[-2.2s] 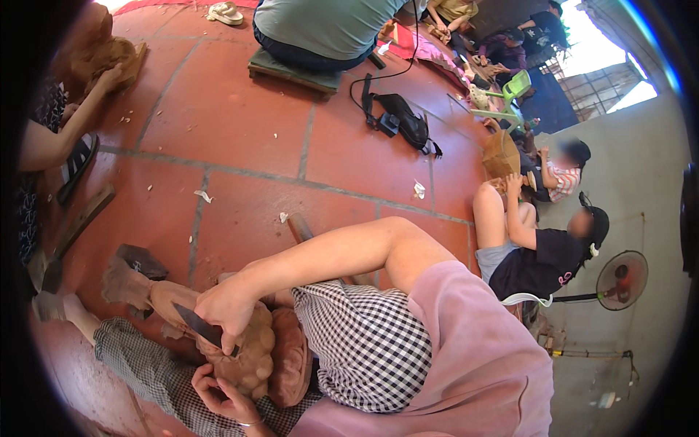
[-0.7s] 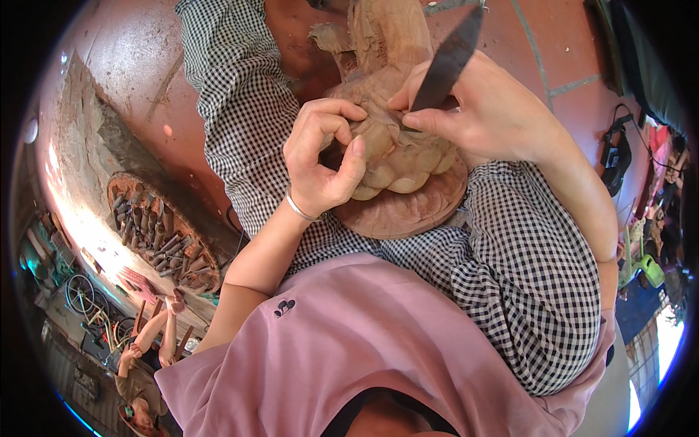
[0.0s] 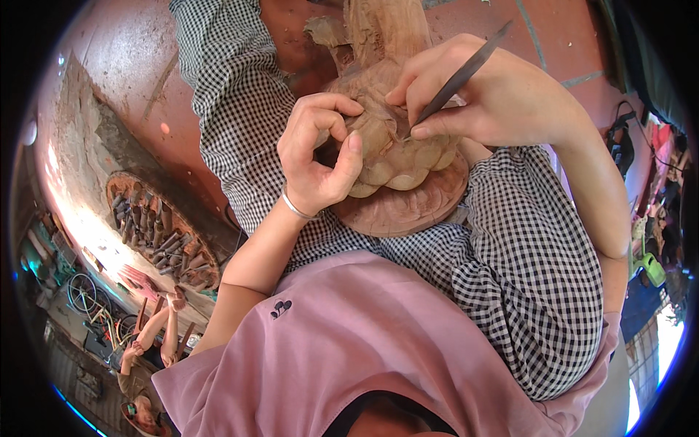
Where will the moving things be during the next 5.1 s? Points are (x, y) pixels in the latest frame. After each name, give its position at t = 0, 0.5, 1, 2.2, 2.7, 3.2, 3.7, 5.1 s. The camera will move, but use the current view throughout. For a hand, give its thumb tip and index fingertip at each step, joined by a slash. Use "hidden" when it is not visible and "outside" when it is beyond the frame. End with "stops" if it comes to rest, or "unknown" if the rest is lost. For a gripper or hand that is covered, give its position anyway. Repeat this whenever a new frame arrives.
flat steel carving blade: (459, 79) (414, 78) (430, 72) (493, 143) (526, 116) (516, 121) (532, 112) (507, 74)
carved wooden statue: (390, 111) (387, 112) (384, 113) (390, 111) (398, 112) (398, 102) (396, 81) (397, 65)
left hand: (357, 136)/(339, 134) (352, 137)/(335, 135) (354, 136)/(336, 135) (353, 138)/(337, 135) (352, 138)/(337, 137) (348, 140)/(333, 138) (357, 128)/(354, 121) (348, 53)/(367, 63)
right hand: (420, 137)/(418, 114) (412, 132)/(408, 113) (410, 132)/(414, 113) (439, 140)/(439, 123) (478, 110)/(484, 100) (469, 119)/(469, 111) (494, 101)/(493, 107) (470, 61)/(477, 73)

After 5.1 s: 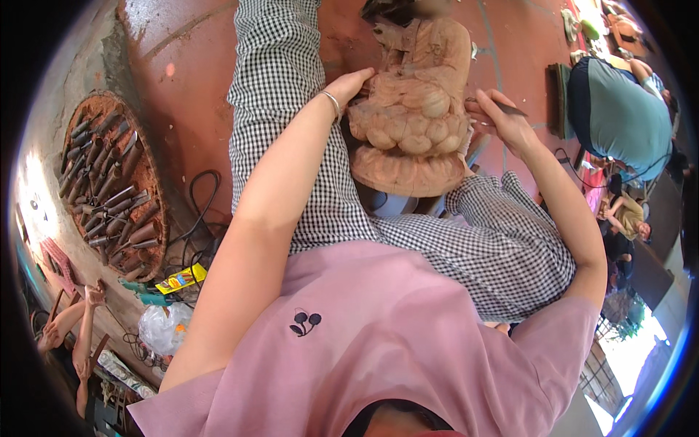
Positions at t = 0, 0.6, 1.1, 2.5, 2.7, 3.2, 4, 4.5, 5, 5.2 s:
flat steel carving blade: (498, 106) (497, 94) (488, 92) (529, 75) (519, 85) (484, 146) (484, 138) (485, 142) (478, 139) (482, 143)
carved wooden statue: (413, 87) (412, 85) (421, 91) (412, 90) (405, 91) (402, 93) (403, 89) (398, 88) (403, 88) (405, 89)
left hand: (371, 69)/(378, 84) (367, 59)/(374, 76) (380, 54)/(385, 79) (388, 62)/(368, 57) (380, 64)/(358, 53) (378, 67)/(349, 54) (381, 67)/(347, 51) (377, 70)/(351, 47) (400, 93)/(351, 42) (400, 98)/(353, 43)
right hand: (478, 92)/(474, 104) (471, 78)/(467, 88) (462, 76)/(468, 88) (506, 63)/(484, 69) (484, 87)/(473, 88) (459, 128)/(464, 113) (462, 112)/(462, 113) (460, 116)/(462, 117) (459, 110)/(464, 108) (457, 115)/(462, 114)

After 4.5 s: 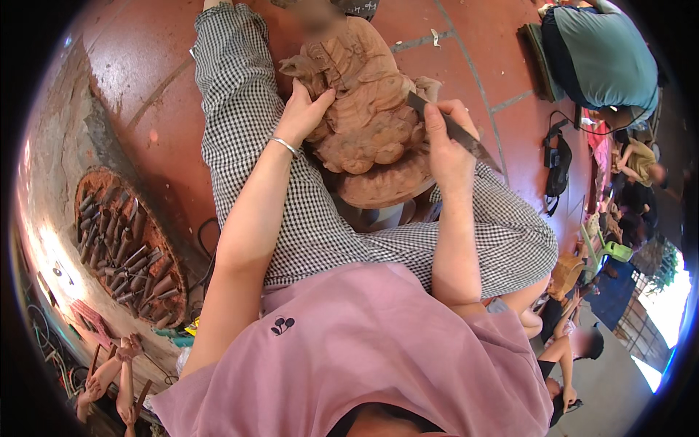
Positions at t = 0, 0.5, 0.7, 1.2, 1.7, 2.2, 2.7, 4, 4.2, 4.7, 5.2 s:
flat steel carving blade: (453, 130) (442, 130) (449, 133) (454, 145) (424, 151) (455, 116) (447, 65) (417, 73) (417, 56) (406, 65) (436, 40)
carved wooden statue: (362, 98) (364, 98) (366, 99) (368, 97) (369, 96) (371, 94) stops
left hand: (334, 88)/(308, 72) (358, 105)/(305, 67) (359, 110)/(307, 68) (361, 108)/(307, 71) (361, 107)/(308, 71) (364, 107)/(311, 68) (365, 106)/(315, 66) (369, 104)/(318, 66) (370, 106)/(313, 66) (370, 105)/(318, 65) (374, 105)/(321, 63)
right hand: (420, 112)/(424, 112) (413, 107)/(420, 102) (415, 112)/(422, 108) (431, 117)/(440, 111) (412, 129)/(421, 121) (420, 109)/(426, 101) (408, 85)/(411, 79) (394, 98)/(403, 83) (405, 87)/(416, 76) (396, 85)/(407, 72) (413, 68)/(434, 64)

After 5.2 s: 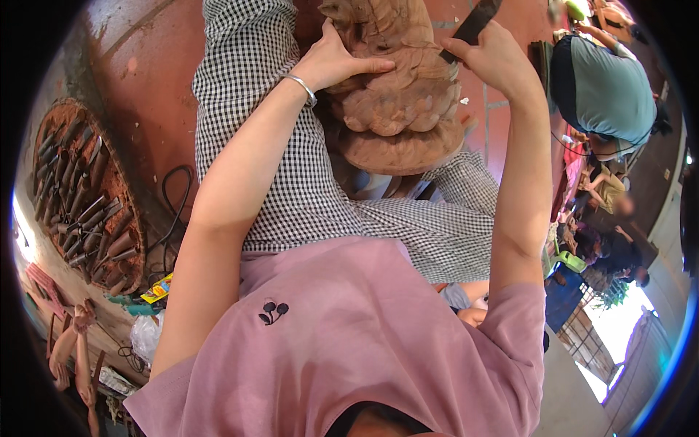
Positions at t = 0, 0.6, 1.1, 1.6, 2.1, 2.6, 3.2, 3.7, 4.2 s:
flat steel carving blade: (473, 26) (475, 40) (484, 26) (482, 54) (462, 66) (456, 59) (425, 41) (455, 61) (461, 79)
carved wooden statue: (391, 58) (381, 59) (389, 59) (376, 64) (364, 60) (357, 52) (344, 45) (365, 53) (385, 48)
left hand: (391, 69)/(337, 16) (381, 70)/(324, 19) (386, 71)/(330, 18) (378, 64)/(320, 23) (362, 51)/(316, 23) (352, 45)/(309, 21) (343, 45)/(297, 23) (350, 66)/(336, 48) (387, 105)/(368, 50)
right hand: (444, 45)/(462, 47) (444, 53)/(447, 49) (455, 36)/(454, 36) (440, 58)/(443, 59) (430, 64)/(432, 65) (421, 66)/(423, 62) (399, 60)/(415, 59) (426, 50)/(422, 54) (440, 60)/(433, 63)

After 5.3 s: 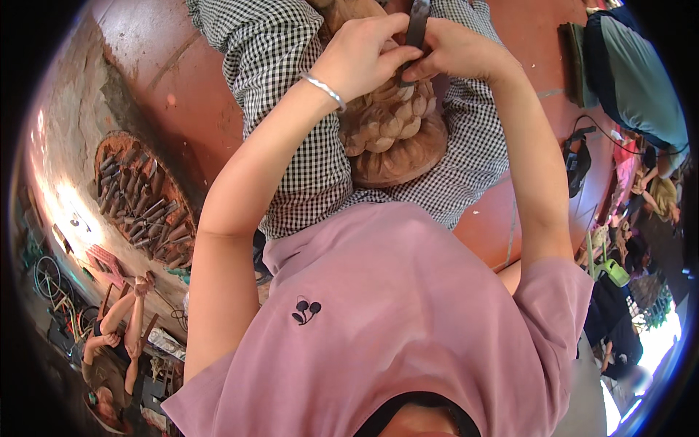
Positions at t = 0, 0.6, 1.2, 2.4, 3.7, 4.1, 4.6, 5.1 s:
flat steel carving blade: (416, 31) (387, 30) (377, 29) (414, 30) (397, 24) (385, 24) (398, 22) (414, 30)
left hand: (412, 53)/(407, 37) (395, 55)/(397, 36) (383, 42)/(384, 29) (416, 41)/(404, 34) (399, 33)/(383, 36) (389, 29)/(381, 32) (401, 27)/(386, 32) (419, 36)/(399, 41)
right hand: (405, 76)/(398, 56) (402, 76)/(397, 60) (398, 66)/(400, 54) (411, 67)/(409, 59) (391, 56)/(391, 58) (387, 59)/(390, 57) (394, 58)/(392, 55) (402, 58)/(402, 57)

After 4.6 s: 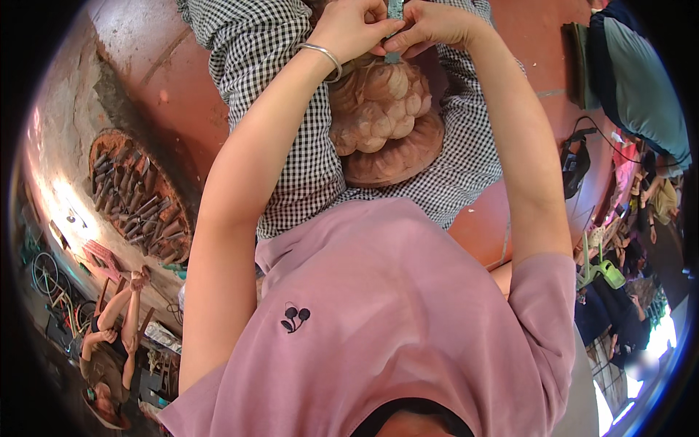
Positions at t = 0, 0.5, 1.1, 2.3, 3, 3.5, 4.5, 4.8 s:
flat steel carving blade: (394, 16) (411, 25) (425, 26) (421, 21) (424, 29) (481, 49) (460, 77) (457, 80)
left hand: (397, 22)/(382, 27) (415, 32)/(395, 36) (424, 33)/(409, 33) (415, 29)/(402, 32) (421, 30)/(406, 34) (385, 54)/(367, 27) (402, 122)/(362, 66) (402, 123)/(360, 67)
right hand: (389, 54)/(388, 51) (398, 54)/(398, 53) (406, 56)/(401, 54) (404, 53)/(407, 55) (403, 64)/(404, 61) (426, 48)/(425, 51) (404, 82)/(407, 75) (403, 80)/(407, 79)

